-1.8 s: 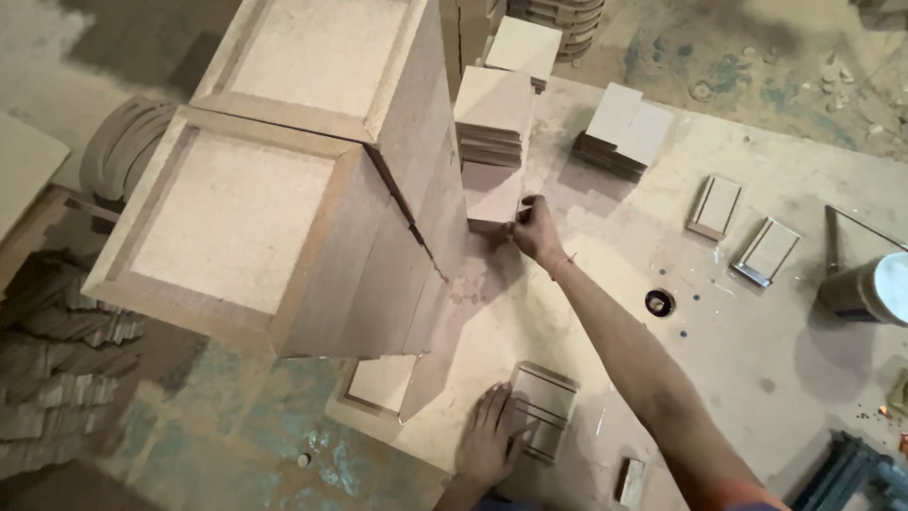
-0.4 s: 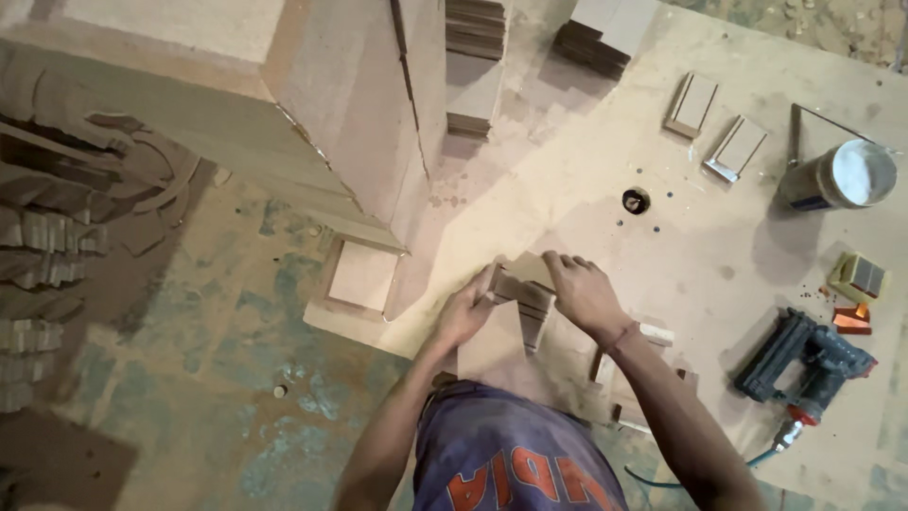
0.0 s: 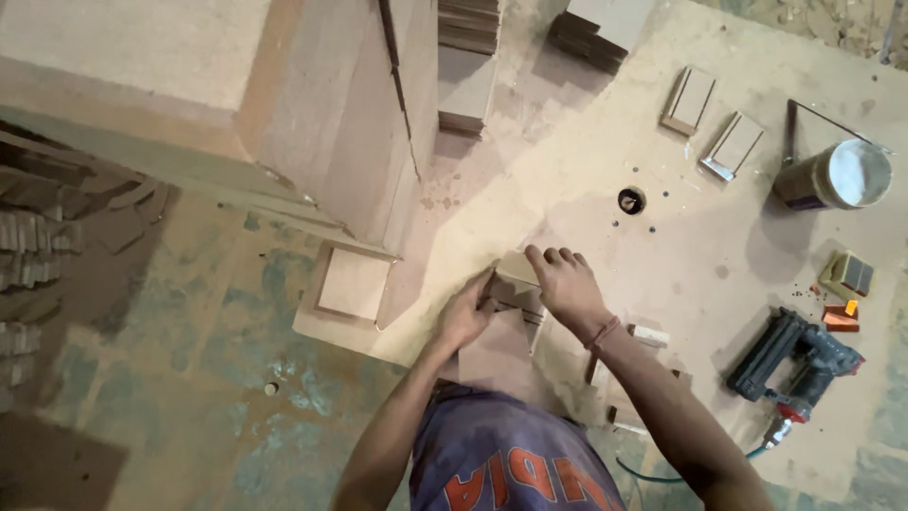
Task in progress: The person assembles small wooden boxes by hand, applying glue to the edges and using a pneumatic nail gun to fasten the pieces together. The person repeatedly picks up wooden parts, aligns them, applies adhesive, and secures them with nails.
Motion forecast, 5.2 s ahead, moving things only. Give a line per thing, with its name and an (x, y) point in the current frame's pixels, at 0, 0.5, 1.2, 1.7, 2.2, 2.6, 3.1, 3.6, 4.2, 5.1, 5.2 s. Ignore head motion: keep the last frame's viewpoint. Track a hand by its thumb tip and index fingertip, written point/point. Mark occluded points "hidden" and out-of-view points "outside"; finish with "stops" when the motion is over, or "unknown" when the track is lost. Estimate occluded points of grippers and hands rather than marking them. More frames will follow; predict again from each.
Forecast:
grooved wooden side piece with glued ends: (733, 145) (733, 145) (733, 145) (733, 145) (733, 145) (741, 137) (641, 252) (608, 349) (581, 318) stops
grooved wooden side piece with glued ends: hidden hidden hidden hidden hidden hidden hidden (479, 355) (418, 325) (474, 280) (473, 285)
thin square wooden panel: (519, 268) (512, 284) (534, 284) stops
left hand: (490, 303)/(488, 263) (497, 303)/(492, 265) (484, 319)/(484, 291) (484, 320)/(481, 294) (475, 330)/(471, 297) (474, 324)/(470, 294) (499, 321)/(502, 296) (449, 324)/(493, 315) (398, 302)/(445, 285) (481, 308)/(489, 265) (479, 310)/(488, 266)
right hand: (549, 287)/(533, 253) (530, 310)/(523, 262) (554, 328)/(542, 304) (537, 339)/(532, 313) (573, 277)/(572, 262) (704, 138)/(728, 149) (637, 275)/(641, 238) (601, 350)/(582, 329) (551, 334)/(564, 306) (561, 337)/(559, 301) (562, 337)/(563, 297)

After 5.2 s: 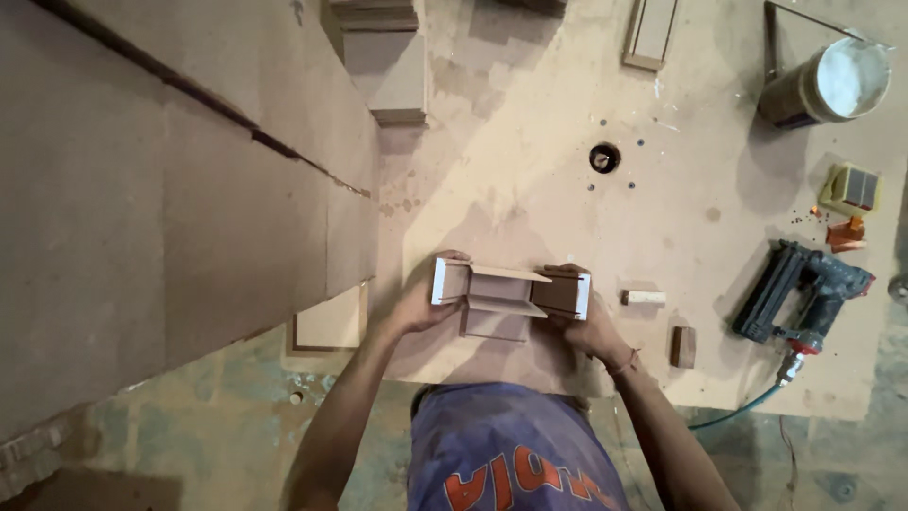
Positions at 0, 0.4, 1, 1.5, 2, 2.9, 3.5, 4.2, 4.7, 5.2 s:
small wooden box: (505, 290) (512, 293) (514, 289) (514, 284) (514, 284) (503, 292) (504, 294) (508, 294) (509, 344) (508, 341)
grooved wooden side piece with glued ends: (450, 281) (469, 293) (475, 292) (475, 285) (475, 285) hidden hidden hidden hidden hidden
grooved wooden side piece: (495, 325) (495, 325) (495, 325) (495, 325) (507, 355) (495, 289) (501, 291) hidden hidden hidden
left hand: (463, 303)/(462, 258) (466, 307)/(466, 257) (469, 301)/(469, 254) (495, 338)/(476, 301) (529, 380)/(528, 333) (497, 309)/(481, 245) (494, 328)/(465, 245) (477, 305)/(453, 252) (473, 393)/(464, 294) (465, 384)/(468, 295)
right hand: (553, 313)/(545, 274) (536, 317)/(540, 272) (538, 308)/(531, 267) (553, 317)/(575, 271) (573, 355)/(567, 325) (517, 316)/(489, 286) (519, 312)/(507, 288) (550, 296)/(548, 252) (549, 389)/(550, 300) (545, 387)/(542, 294)

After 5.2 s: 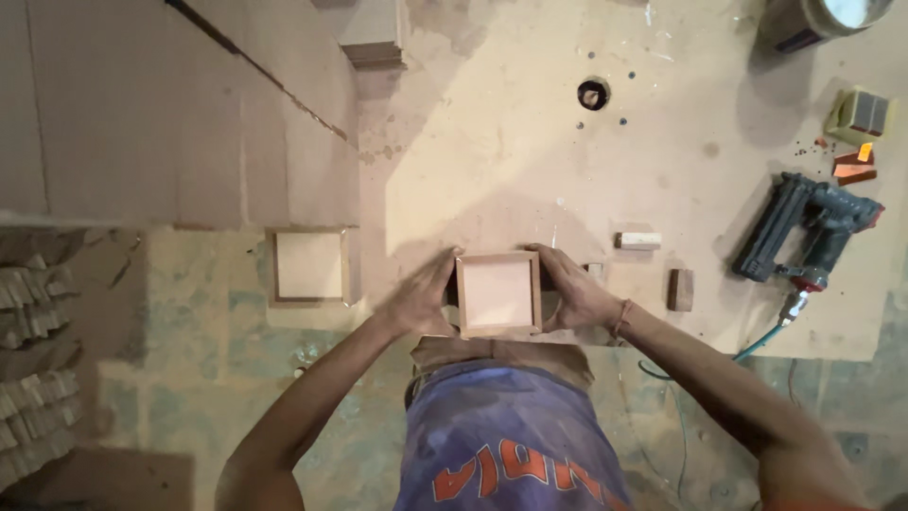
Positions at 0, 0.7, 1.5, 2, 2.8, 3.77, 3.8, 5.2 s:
pneumatic nail gun: (804, 230) (804, 230) (804, 230) (804, 230) (784, 245) (718, 313) (717, 314) (730, 323)
small wooden box: (498, 292) (628, 291) (624, 304) (621, 307) (646, 292) (624, 299) stops
left hand: (457, 338)/(456, 247) (579, 329)/(599, 253) (577, 349)/(597, 275) (560, 348)/(603, 281) (667, 287)/(655, 261) (654, 308)/(639, 275) stops
right hand: (537, 336)/(531, 240) (664, 329)/(671, 248) (659, 344)/(665, 259) (660, 341)/(667, 259) (776, 281)/(787, 276) (717, 342)/(695, 328) (716, 342)/(695, 329) (725, 358)/(702, 339)

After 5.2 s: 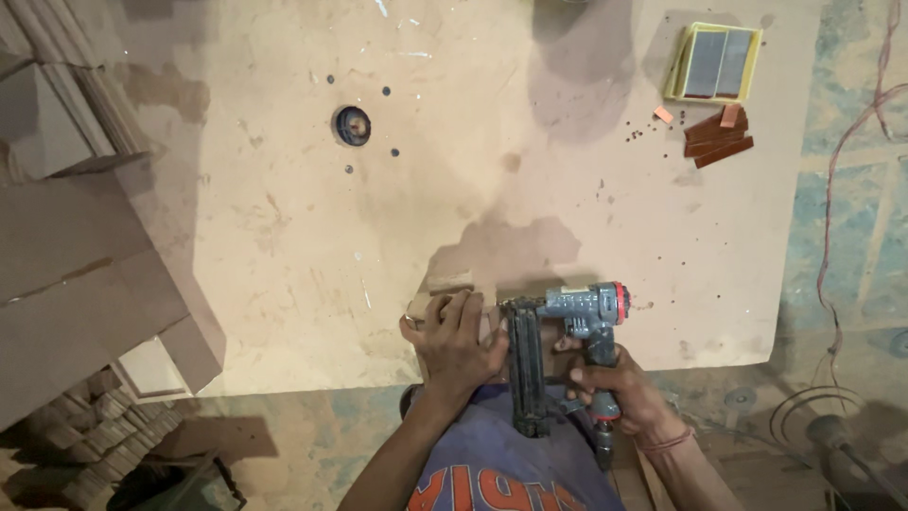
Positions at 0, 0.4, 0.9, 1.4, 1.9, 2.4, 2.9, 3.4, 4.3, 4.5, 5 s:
pneumatic nail gun: (567, 348) (566, 350) (569, 351) (580, 268) (536, 231) (546, 230) (557, 233) (555, 236) (552, 235) (553, 236) (550, 226)
small wooden box: (457, 332) (455, 332) (455, 331) (469, 331) (477, 337) stops
left hand: (499, 328)/(477, 296) (499, 330)/(476, 295) (499, 327)/(476, 295) (520, 343)/(473, 297) (519, 342)/(487, 305) (524, 341)/(488, 306) (532, 350)/(493, 303) (535, 347)/(494, 303) (541, 350)/(494, 303) (536, 348)/(494, 302) (536, 344)/(492, 301)
right hand: (576, 376)/(563, 349) (574, 378)/(563, 350) (573, 382)/(562, 354) (602, 288)/(593, 269) (570, 234)/(552, 228) (582, 237)/(561, 230) (600, 246)/(578, 241) (602, 248)/(576, 239) (600, 249)/(574, 243) (599, 249)/(574, 241) (595, 240)/(578, 234)

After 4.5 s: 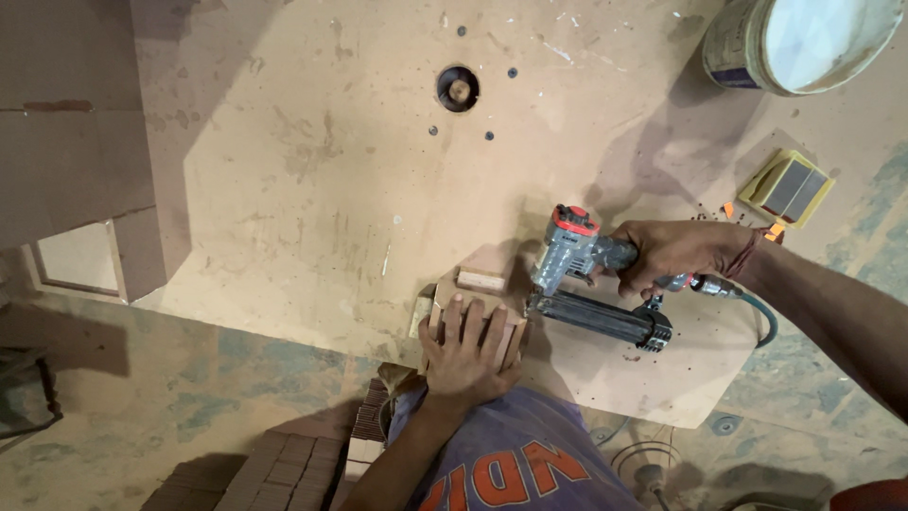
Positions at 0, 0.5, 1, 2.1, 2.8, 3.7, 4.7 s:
pneumatic nail gun: (596, 275) (602, 267) (578, 255) (530, 251) (532, 257) (539, 263) (428, 293)
small wooden box: (474, 336) (476, 335) (494, 336) (511, 346) (509, 345) (507, 343) (502, 330)
left hand: (517, 364)/(498, 310) (523, 361)/(499, 309) (460, 324)/(443, 294) (476, 333)/(459, 302) (471, 331)/(455, 300) (468, 327)/(459, 303) (370, 284)/(349, 233)
right hand: (625, 301)/(601, 284) (631, 294)/(611, 280) (595, 277)/(594, 266) (540, 264)/(537, 255) (550, 270)/(537, 264) (560, 287)/(538, 280) (381, 352)/(449, 279)

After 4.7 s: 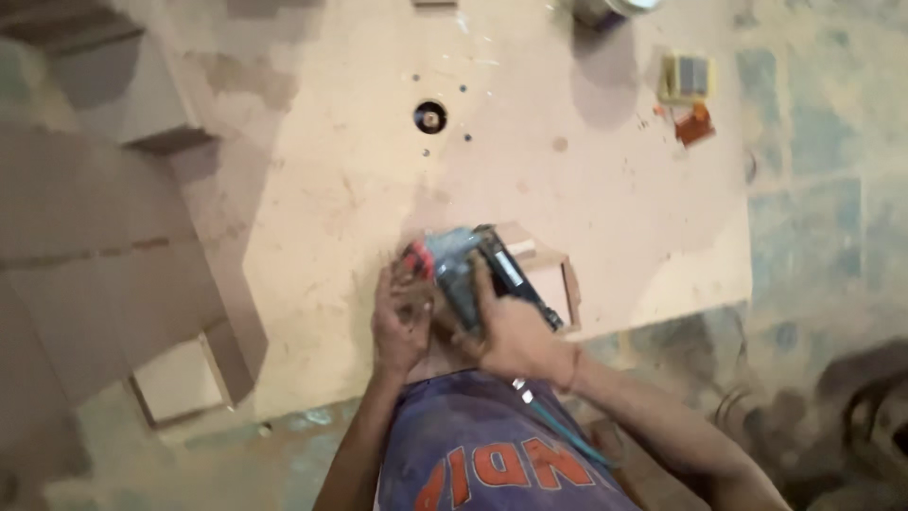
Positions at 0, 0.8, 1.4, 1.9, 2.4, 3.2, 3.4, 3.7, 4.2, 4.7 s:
pneumatic nail gun: (475, 281) (462, 313) (465, 317) (468, 323) (470, 324) (600, 360) (644, 345) (620, 336) (603, 325) (608, 319)
small wooden box: (548, 294) (548, 294) (548, 294) (548, 294) (548, 294) (526, 286) (519, 285) (505, 280) (500, 282) (496, 277)
left hand: (424, 303)/(389, 270) (407, 306)/(430, 277) (409, 309)/(431, 284) (409, 310)/(432, 290) (414, 313)/(435, 292) (518, 347)/(534, 302) (549, 338)/(573, 291) (548, 316)/(571, 281) (537, 319)/(552, 294) (533, 318)/(546, 293)
right hand: (463, 341)/(486, 260) (422, 357)/(468, 306) (430, 371)/(470, 314) (431, 376)/(470, 319) (431, 381)/(472, 320) (590, 413)/(622, 357) (643, 369)/(652, 342) (634, 340)/(612, 330) (617, 336)/(597, 322) (617, 333)/(607, 323)

